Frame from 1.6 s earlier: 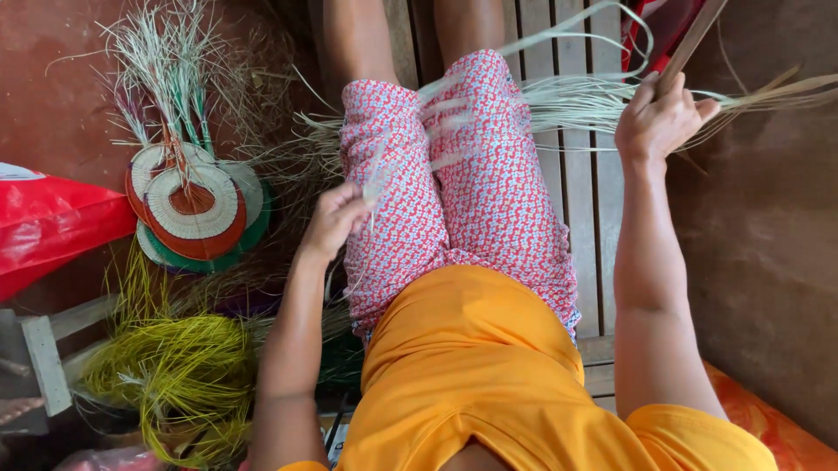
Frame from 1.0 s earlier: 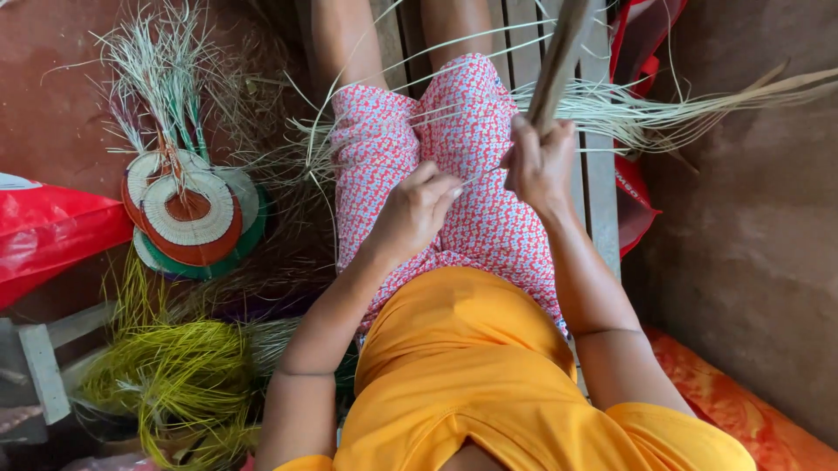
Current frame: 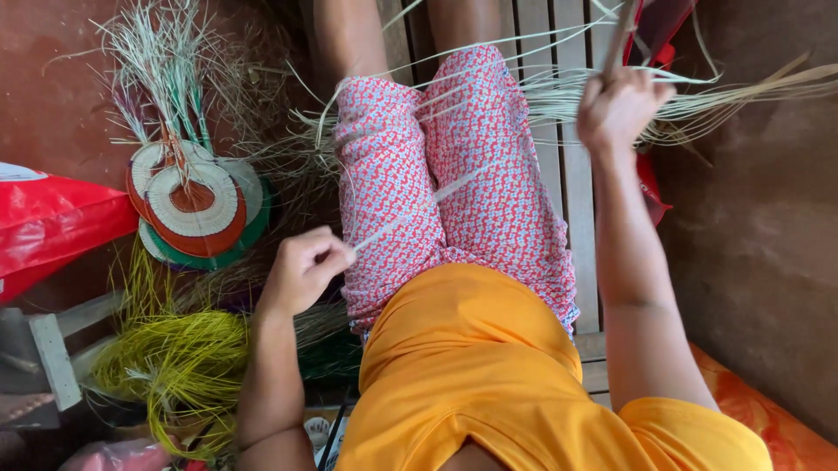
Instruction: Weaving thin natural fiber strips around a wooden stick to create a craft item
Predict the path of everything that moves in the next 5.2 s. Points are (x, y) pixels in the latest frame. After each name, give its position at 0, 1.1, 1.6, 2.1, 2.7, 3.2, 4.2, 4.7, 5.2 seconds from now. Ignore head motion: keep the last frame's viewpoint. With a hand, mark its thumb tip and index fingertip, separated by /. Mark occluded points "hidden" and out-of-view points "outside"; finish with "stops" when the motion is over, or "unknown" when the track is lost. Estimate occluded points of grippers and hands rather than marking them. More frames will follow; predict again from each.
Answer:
flat wooden stick: (619, 37) (570, 33) (417, 76) (359, 100) (448, 69) (381, 94) (461, 71) (392, 117) (372, 93)
thin pale fiber strip: (439, 196) (373, 202) (341, 319) (387, 341) (327, 327) (276, 290) (429, 228) (237, 277) (408, 250)
left hand: (356, 259)/(355, 263) (276, 268)/(277, 257) (317, 295)/(314, 268) (351, 222)/(357, 208) (172, 289)/(164, 247) (420, 238)/(401, 220) (408, 270)/(385, 295) (401, 253)/(384, 274) (406, 278)/(385, 296)
right hand: (589, 86)/(587, 90) (548, 79)/(547, 84) (435, 152)/(443, 157) (403, 168)/(414, 175) (450, 145)/(453, 156) (396, 179)/(416, 194) (465, 128)/(472, 135) (422, 182)/(426, 192) (402, 170)/(417, 178)

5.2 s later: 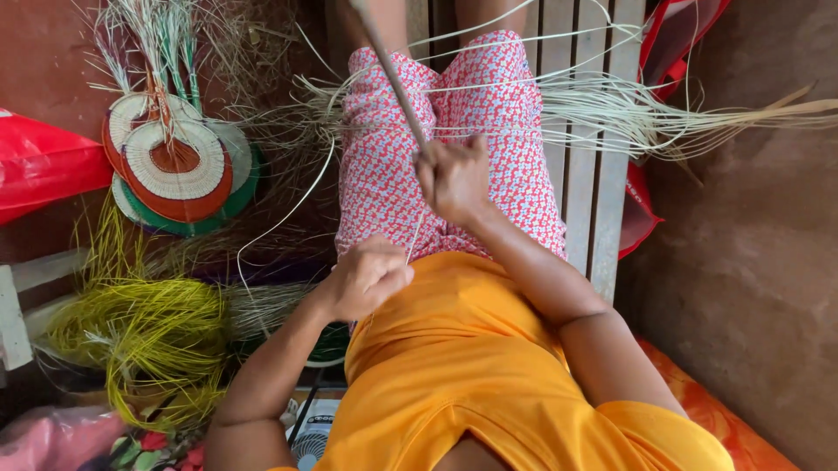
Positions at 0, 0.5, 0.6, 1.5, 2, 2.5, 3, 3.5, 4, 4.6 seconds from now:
flat wooden stick: (393, 79) (522, 50) (473, 64) (411, 90) (382, 108) (453, 72) (649, 51) (702, 41) (524, 67) (722, 50)
thin pale fiber strip: (414, 242) (311, 248) (263, 287) (237, 268) (276, 260) (421, 239) (431, 231) (326, 214) (254, 300) (228, 236)
left hand: (410, 270)/(386, 287) (272, 292)/(258, 294) (288, 274)/(263, 246) (423, 240)/(420, 255) (402, 242)/(401, 251) (404, 265)/(401, 276) (303, 306)/(309, 306) (298, 255)/(307, 258) (415, 230)/(418, 237) outside
right hand: (415, 160)/(428, 171) (511, 101)/(511, 112) (479, 130)/(480, 131) (441, 163)/(450, 173) (428, 184)/(431, 187) (458, 142)/(467, 149) (627, 93)/(619, 104) (649, 86)/(633, 98) (482, 135)/(479, 161) (668, 69)/(655, 74)

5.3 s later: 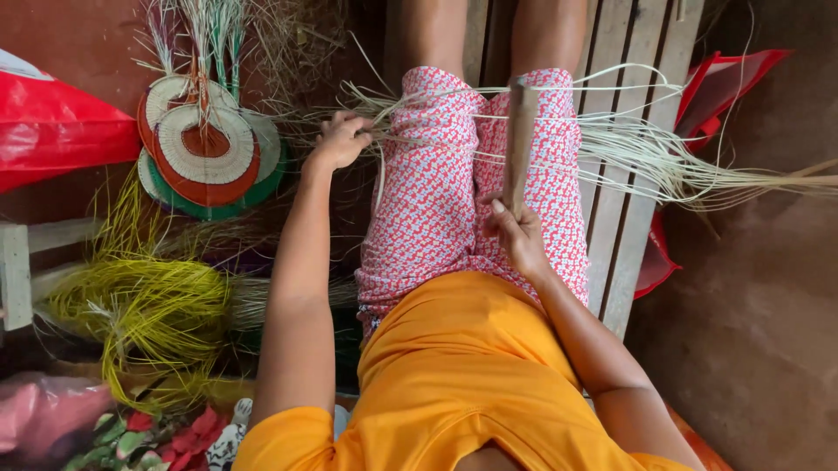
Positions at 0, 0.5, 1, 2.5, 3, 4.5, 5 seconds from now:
flat wooden stick: (519, 147) (524, 103) (500, 115) (409, 108) (660, 90) (617, 124) (594, 140)
thin pale fiber strip: hidden (441, 162) (448, 174) (489, 118) (507, 182) (515, 196) (508, 205)
left hand: (369, 135)/(368, 123) (404, 177)/(399, 183) (414, 185)/(403, 193) (440, 202)/(440, 213) (409, 217)/(403, 228) (494, 201)/(509, 175) (476, 209)/(485, 213)
right hand: (494, 197)/(485, 212) (478, 175)/(466, 190) (476, 181)/(474, 198) (447, 170)/(455, 178) (630, 116)/(628, 124) (579, 149)/(571, 160) (566, 160)/(549, 181)

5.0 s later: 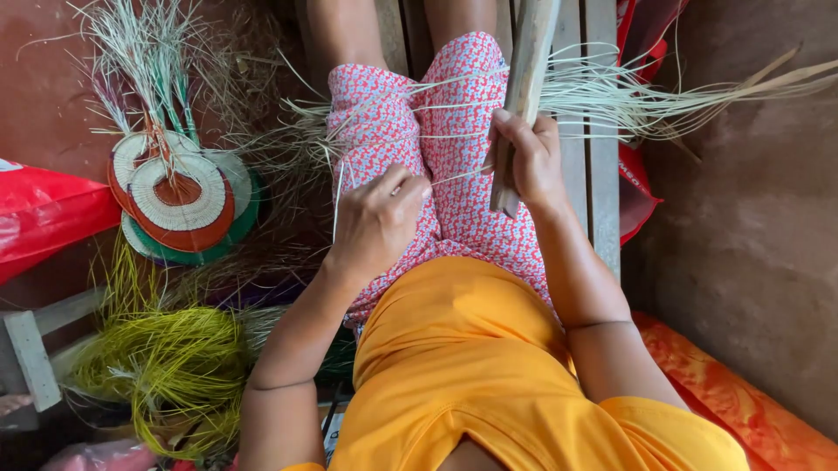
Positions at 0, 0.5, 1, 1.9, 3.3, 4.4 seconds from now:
flat wooden stick: (526, 89) (489, 90) (526, 71) (528, 77) (424, 87) (400, 82)
thin pale fiber strip: (456, 177) (454, 183) (464, 189) (472, 196) hidden (332, 294)
left hand: (421, 188)/(431, 190) (426, 200)/(434, 201) (446, 206)/(453, 208) (459, 202)/(458, 209) (414, 217)/(407, 222) (391, 208)/(382, 203)
right hand: (503, 117)/(495, 142) (487, 125)/(480, 155) (492, 137)/(484, 159) (498, 145)/(491, 176) (457, 160)/(454, 169) (439, 157)/(438, 156)

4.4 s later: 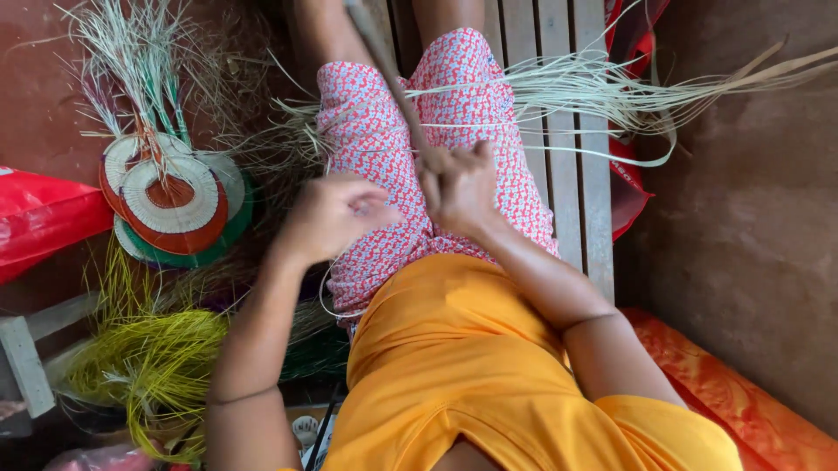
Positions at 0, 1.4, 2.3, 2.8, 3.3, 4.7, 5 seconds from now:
flat wooden stick: (393, 81) (448, 59) (354, 123) (510, 38) (442, 58) (541, 39) (645, 35)
thin pale fiber strip: (327, 294) (436, 193) (529, 169) (434, 210) (412, 203) (462, 178) (445, 203)
left hand: (385, 208)/(376, 203) (410, 247)/(386, 267) (399, 236)/(387, 244) (373, 299)/(339, 319) (367, 244)/(356, 211) (412, 229)/(409, 236) (384, 249)/(380, 257)
right hand: (432, 156)/(431, 155) (455, 119)/(458, 121) (387, 202)/(399, 199) (494, 84)/(500, 87) (455, 127)/(460, 123) (533, 81)/(533, 83) (612, 67)/(614, 72)

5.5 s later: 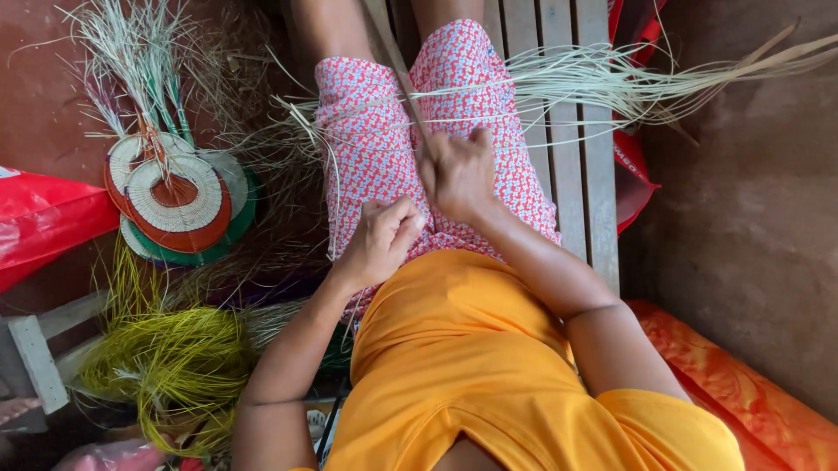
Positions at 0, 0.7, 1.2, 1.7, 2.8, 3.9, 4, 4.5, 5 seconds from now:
flat wooden stick: (403, 76) (675, 37) (513, 64) (385, 100) (478, 93) (554, 66) (550, 73) (464, 82) (370, 103)
thin pale fiber strip: (364, 244) (234, 311) (54, 122) (305, 275) (300, 177) hidden hidden hidden hidden
thin pale fiber strip: hidden hidden hidden hidden hidden hidden (381, 109) (417, 118) (440, 124)
left hand: (419, 223)/(412, 231) (94, 297)/(73, 294) (218, 172)/(204, 140) (402, 175)/(406, 170) (301, 184)/(291, 190) (278, 146)/(276, 142) (316, 142)/(315, 141) (372, 156)/(369, 158) (392, 181)/(393, 182)
right hand: (428, 152)/(431, 154) (642, 79)/(641, 79) (521, 102)/(513, 104) (415, 153)/(412, 159) (504, 124)/(462, 128) (522, 125)/(521, 113) (510, 131)/(508, 126) (437, 144)/(429, 155) (395, 156)/(415, 167)

